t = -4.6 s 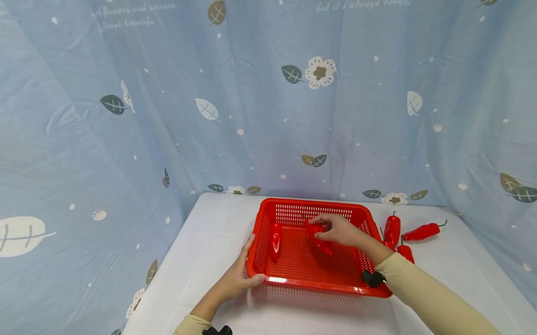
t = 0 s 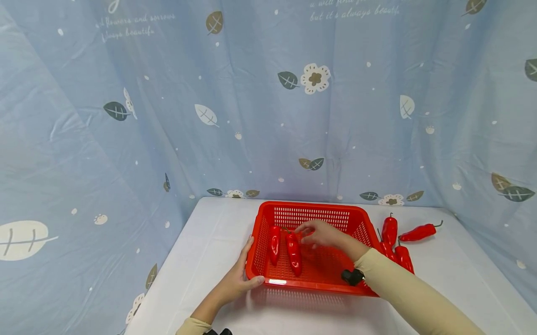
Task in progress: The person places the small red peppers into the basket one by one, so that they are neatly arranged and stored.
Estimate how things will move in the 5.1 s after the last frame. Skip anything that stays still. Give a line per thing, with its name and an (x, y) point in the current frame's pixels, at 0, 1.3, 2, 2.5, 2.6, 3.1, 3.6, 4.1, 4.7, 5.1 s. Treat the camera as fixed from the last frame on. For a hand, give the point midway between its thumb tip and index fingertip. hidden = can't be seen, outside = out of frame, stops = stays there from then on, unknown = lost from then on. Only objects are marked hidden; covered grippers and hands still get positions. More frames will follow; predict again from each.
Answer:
right hand: (297, 240) (312, 234) (325, 232) (334, 230) (336, 229) (346, 228) (357, 228) (367, 230) (381, 235) (391, 242)

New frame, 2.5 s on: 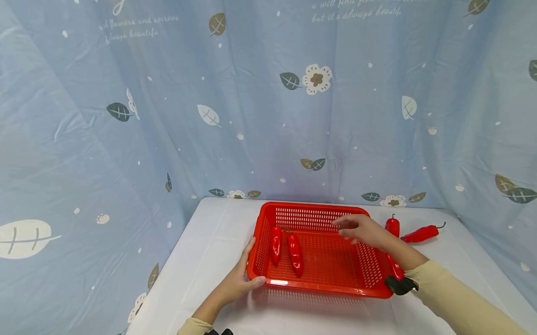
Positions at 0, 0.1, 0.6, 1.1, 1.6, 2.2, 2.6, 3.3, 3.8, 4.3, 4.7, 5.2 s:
small red pepper: (406, 262) (406, 262) (406, 262) (406, 262) (406, 262) (406, 262) (406, 262) (406, 262) (406, 262) (406, 266) (411, 270) (414, 270)
right hand: (336, 231) (338, 230) (347, 229) (358, 229) (368, 231) (383, 236) (393, 243) (405, 252) (408, 257) (405, 259) (411, 263) (416, 265)

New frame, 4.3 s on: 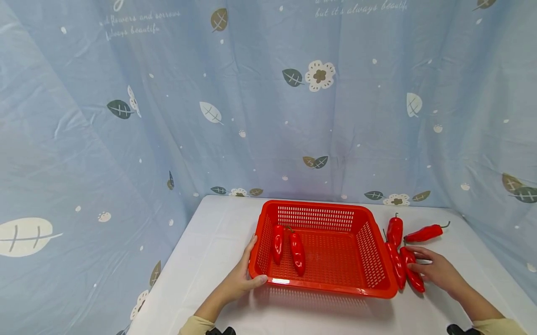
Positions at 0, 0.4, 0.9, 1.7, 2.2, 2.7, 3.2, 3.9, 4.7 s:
small red pepper: (412, 269) (416, 271) (422, 271) (422, 270) (422, 266) (419, 262) (414, 261) (409, 258) (399, 252)
right hand: (408, 259) (414, 263) (420, 265) (422, 265) (422, 259) (419, 254) (414, 252) (409, 251) (399, 245)

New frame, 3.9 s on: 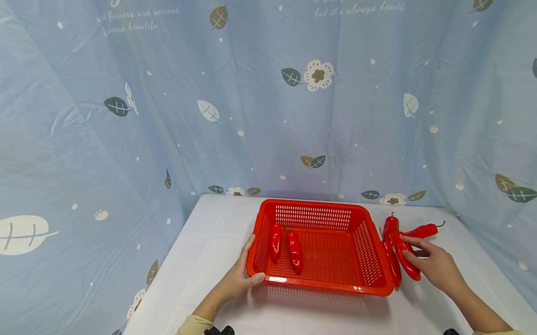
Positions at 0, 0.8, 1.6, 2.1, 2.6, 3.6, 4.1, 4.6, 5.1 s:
small red pepper: (405, 256) (396, 251) (383, 240) (373, 237) (365, 234) (351, 228) (344, 224) (338, 228) (333, 230)
right hand: (405, 249) (396, 243) (380, 234) (370, 230) (361, 227) (348, 220) (340, 216) (333, 220) (327, 222)

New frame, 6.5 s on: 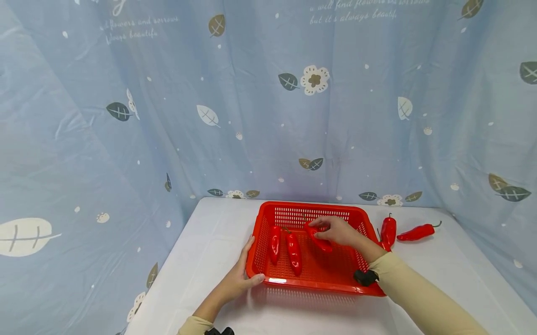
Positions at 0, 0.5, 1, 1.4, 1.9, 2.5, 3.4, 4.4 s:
small red pepper: (317, 238) (313, 245) (309, 249) (304, 250) stops
right hand: (311, 234) (305, 241) (301, 244) (296, 246) (296, 247) (297, 248) (304, 242) (319, 233)

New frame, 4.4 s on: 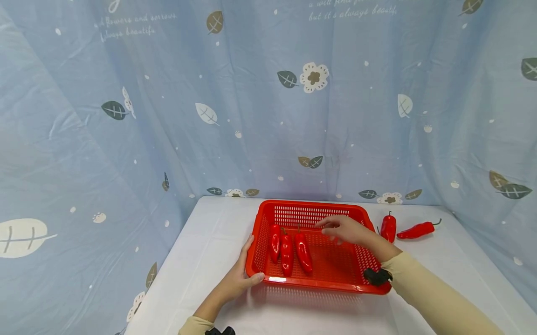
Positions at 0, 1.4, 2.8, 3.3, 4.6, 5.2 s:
small red pepper: (390, 255) (390, 255) (390, 255) (389, 260) (406, 267) (407, 263)
right hand: (319, 232) (342, 222) (378, 230) (386, 246) (407, 263) (407, 258)

